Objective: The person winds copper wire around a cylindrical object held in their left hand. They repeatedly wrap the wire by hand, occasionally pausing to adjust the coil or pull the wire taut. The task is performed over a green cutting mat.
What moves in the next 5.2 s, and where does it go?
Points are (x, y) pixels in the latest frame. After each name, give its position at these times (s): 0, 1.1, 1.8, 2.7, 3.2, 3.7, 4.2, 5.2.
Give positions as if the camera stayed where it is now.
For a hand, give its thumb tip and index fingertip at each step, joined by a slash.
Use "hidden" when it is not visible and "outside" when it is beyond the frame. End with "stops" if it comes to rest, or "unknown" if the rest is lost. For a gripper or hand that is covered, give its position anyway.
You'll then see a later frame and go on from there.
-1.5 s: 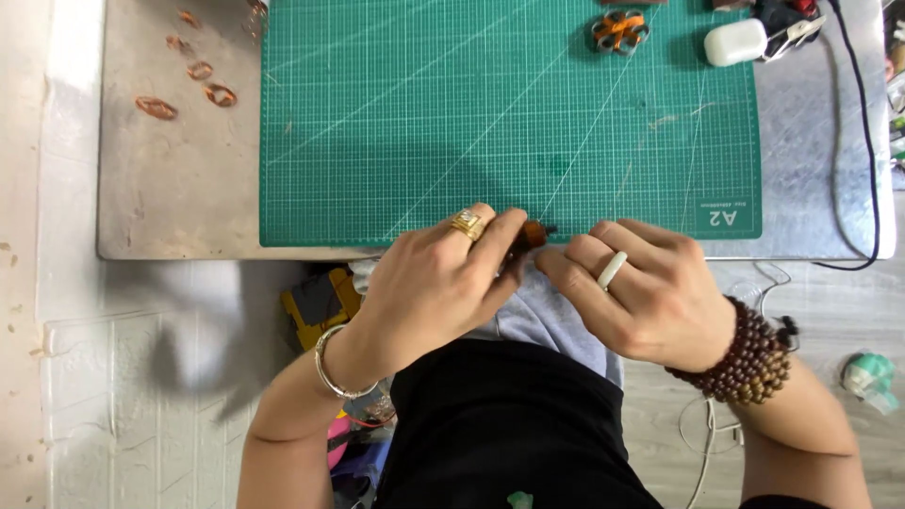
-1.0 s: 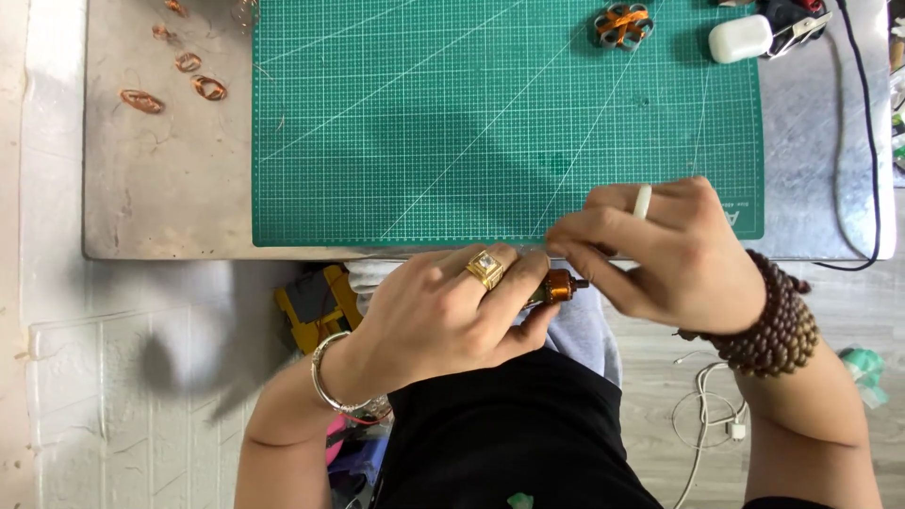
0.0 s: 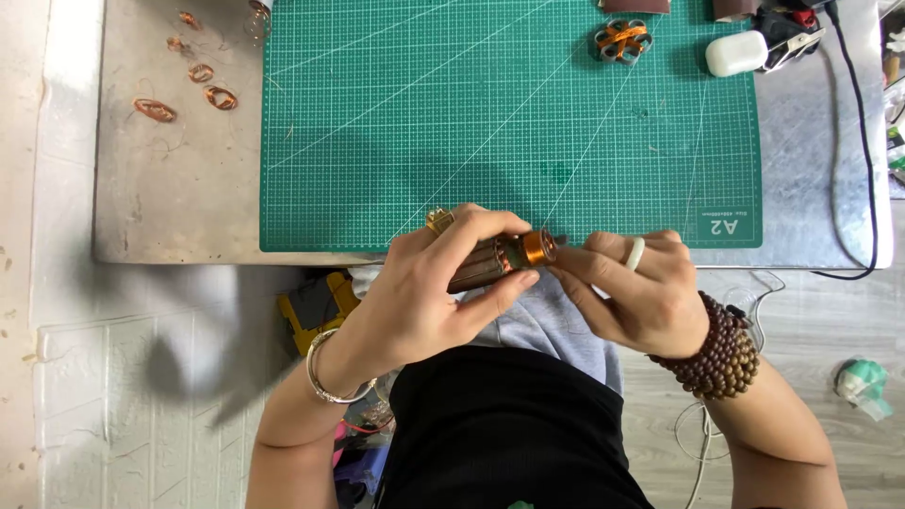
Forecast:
cylindrical motor armature with copper coil: (498, 259) (504, 239) (519, 222) (543, 284) (522, 293) (493, 264) (498, 292) (488, 261)
left hand: (535, 284)/(522, 231) (540, 254)/(514, 207) (514, 239)/(514, 197) (560, 291)/(542, 251) (548, 314)/(533, 254) (520, 303)/(514, 232) (538, 324)/(509, 263) (491, 260)/(527, 234)
right hand: (555, 267)/(552, 252) (550, 247)/(545, 238) (562, 252)/(550, 253) (554, 245)/(552, 239) (545, 247)/(541, 247) (548, 245)/(537, 232) (545, 246)/(537, 241) (540, 248)/(541, 238)

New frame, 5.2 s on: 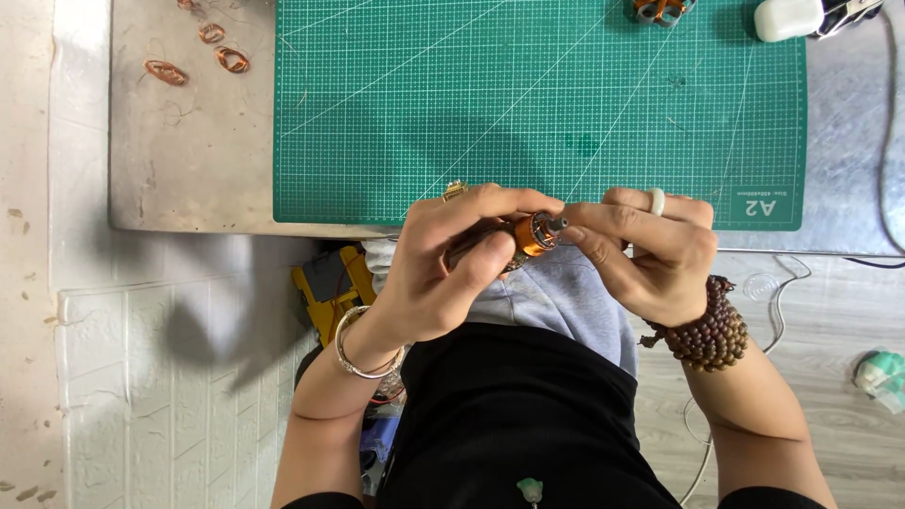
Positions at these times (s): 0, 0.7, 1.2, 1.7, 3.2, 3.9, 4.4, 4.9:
cylindrical motor armature with copper coil: (509, 238) (502, 245) (492, 219) (536, 220) (519, 259) (409, 230) (352, 215) (468, 217)
thin copper wire strand: (563, 223) (565, 235) (556, 220) (557, 226) (570, 233) (553, 225) (554, 203) (568, 181)
left hand: (513, 236)/(552, 210) (516, 246)/(553, 223) (519, 235)/(527, 188) (534, 240)/(539, 194) (555, 297)/(543, 228) (444, 249)/(431, 192) (373, 227)/(350, 170) (510, 232)/(489, 177)
right hand: (564, 225)/(565, 214) (570, 234)/(570, 230) (566, 241)/(567, 231) (584, 224)/(565, 229) (575, 235)/(567, 243) (594, 217)/(594, 230) (623, 202)/(622, 219) (581, 235)/(587, 155)

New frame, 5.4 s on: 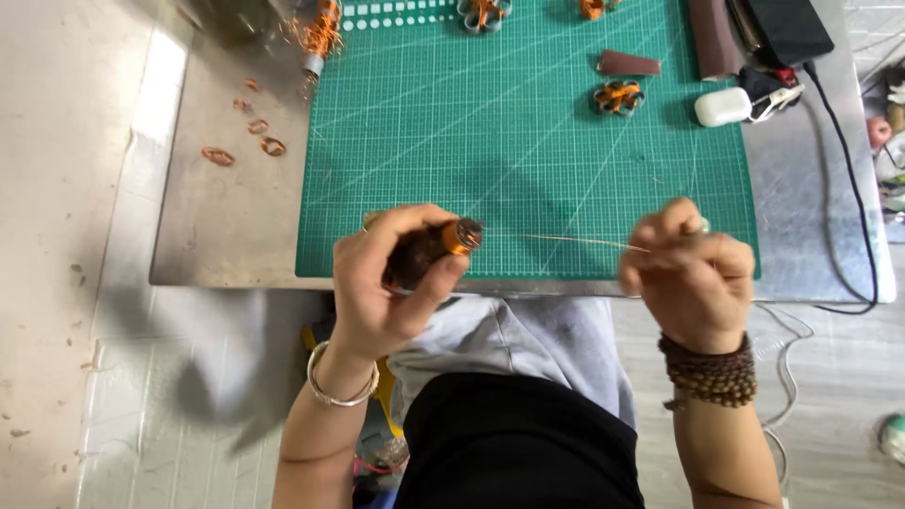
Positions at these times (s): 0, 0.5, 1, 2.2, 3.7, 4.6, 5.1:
cylindrical motor armature with copper coil: (428, 250) (462, 273) (465, 249) (489, 231) (527, 281) (537, 261) (550, 291)
thin copper wire strand: (583, 240) hidden hidden (527, 233) (553, 258) (548, 256) (550, 265)
left hand: (462, 258)/(450, 223) (497, 284)/(487, 248) (494, 256)/(479, 225) (517, 258)/(507, 211) (545, 295)/(531, 254) (538, 277)/(533, 240) (553, 302)/(538, 272)
right hand: (674, 266)/(661, 272) (855, 261)/(809, 234) (563, 290)/(534, 259) (542, 245)/(534, 244) (550, 272)/(550, 272) (568, 254)/(553, 254) (558, 260)/(556, 256)

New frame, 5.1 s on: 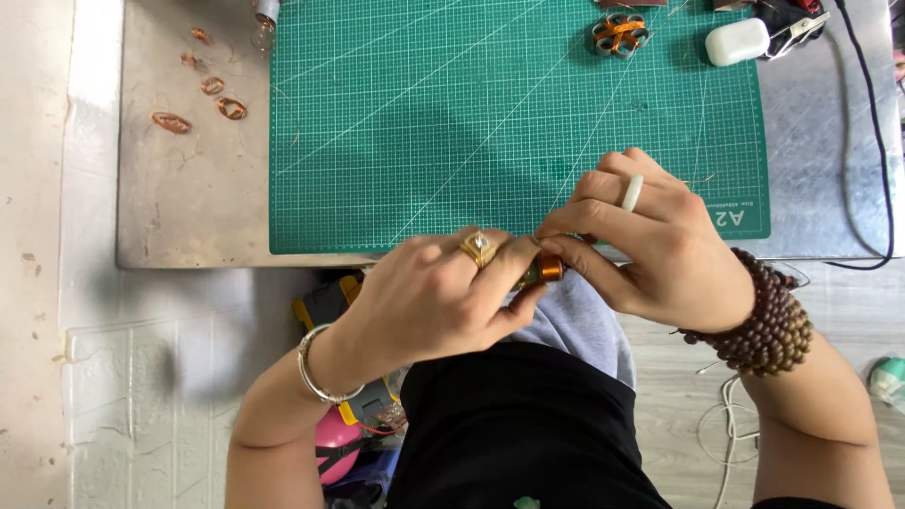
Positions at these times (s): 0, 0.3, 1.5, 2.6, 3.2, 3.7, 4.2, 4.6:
cylindrical motor armature with copper coil: (539, 270) (544, 285) (513, 245) (524, 283) (507, 245) (518, 217) (539, 258) (539, 275)
thin copper wire strand: (539, 242) (544, 248) (533, 235) (538, 251) (562, 257) (541, 236) (547, 244) (549, 242)
left hand: (543, 282)/(525, 250) (551, 293)/(536, 260) (528, 270)/(512, 228) (548, 296)/(518, 260) (534, 275)/(514, 231) (519, 240)/(508, 207) (527, 251)/(505, 255) (542, 282)/(512, 267)
right hand: (548, 236)/(545, 231) (549, 245)/(547, 245) (548, 242)/(543, 235) (544, 247)/(546, 259) (541, 259)/(551, 265) (544, 247)/(548, 247) (545, 251)/(555, 233) (552, 236)/(556, 234)

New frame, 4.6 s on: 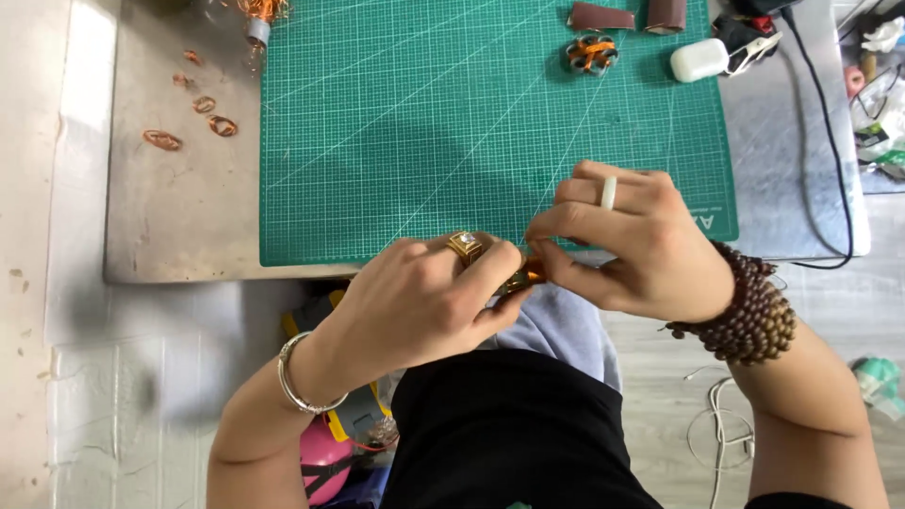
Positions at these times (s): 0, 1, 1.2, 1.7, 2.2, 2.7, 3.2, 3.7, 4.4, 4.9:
cylindrical motor armature with copper coil: (520, 277) (526, 290) (516, 284) (463, 224) (492, 229) (497, 260) (492, 261) (429, 229) (384, 273) (385, 267)
thin copper wire strand: (527, 245) (525, 252) (536, 240) (519, 225) (512, 228) (508, 235) (509, 246) (517, 244) (518, 218) (520, 225)
left hand: (524, 284)/(494, 270) (527, 298)/(515, 270) (522, 293)/(509, 260) (492, 251)/(486, 197) (497, 248)/(497, 202) (509, 269)/(488, 240) (505, 279)/(500, 237) (453, 238)/(472, 217) (403, 278)/(408, 240) (410, 278)/(408, 237)
right hand: (530, 239)/(533, 237) (523, 247)/(532, 258) (522, 244)/(531, 256) (521, 233)/(530, 244) (517, 235)/(521, 226) (512, 230)/(517, 224) (517, 244)/(518, 240) (564, 263)/(566, 269) (615, 196)/(614, 202) (617, 216)/(620, 215)

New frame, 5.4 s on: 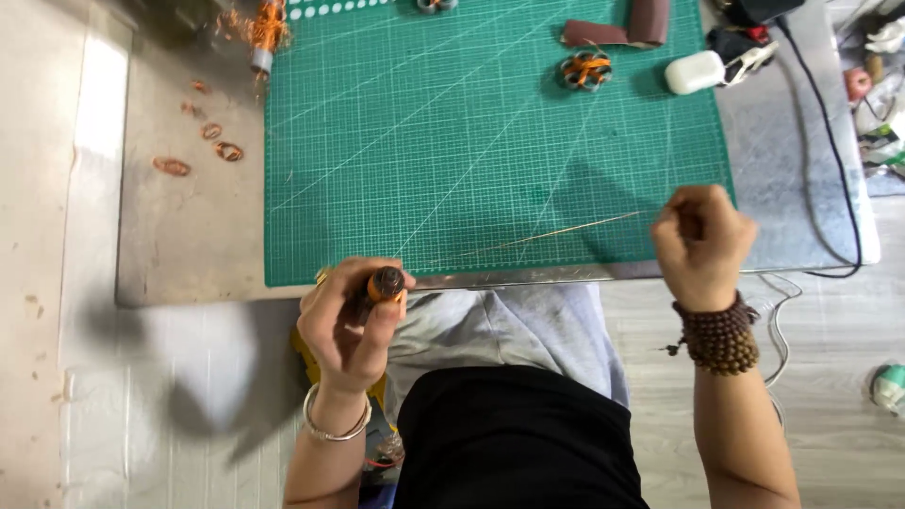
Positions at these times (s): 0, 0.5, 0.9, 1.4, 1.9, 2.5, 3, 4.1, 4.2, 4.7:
cylindrical motor armature with copper coil: (379, 290) (353, 285) (431, 296) (510, 329) (530, 339) (499, 317) (458, 274) (489, 274) (490, 283) (503, 296)
thin copper wire strand: (552, 233) (565, 220) (554, 244) (530, 294) (531, 303) (532, 289) (516, 263) (506, 255) (506, 259) (515, 257)
left hand: (390, 302)/(397, 273) (361, 296)/(371, 267) (449, 307)/(444, 270) (526, 337)/(525, 292) (530, 344)/(529, 317) (519, 324)/(517, 282) (491, 298)/(480, 237) (504, 286)/(484, 259) (509, 292)/(487, 264) (509, 298)/(494, 274)
right hand: (671, 213)/(672, 209) (717, 192)/(716, 193) (607, 284)/(601, 244) (523, 296)/(526, 288) (525, 297)/(525, 292) (530, 288)/(525, 288) (521, 265)/(522, 262) (513, 251)/(513, 240) (513, 254)/(513, 245) (515, 258)/(517, 257)

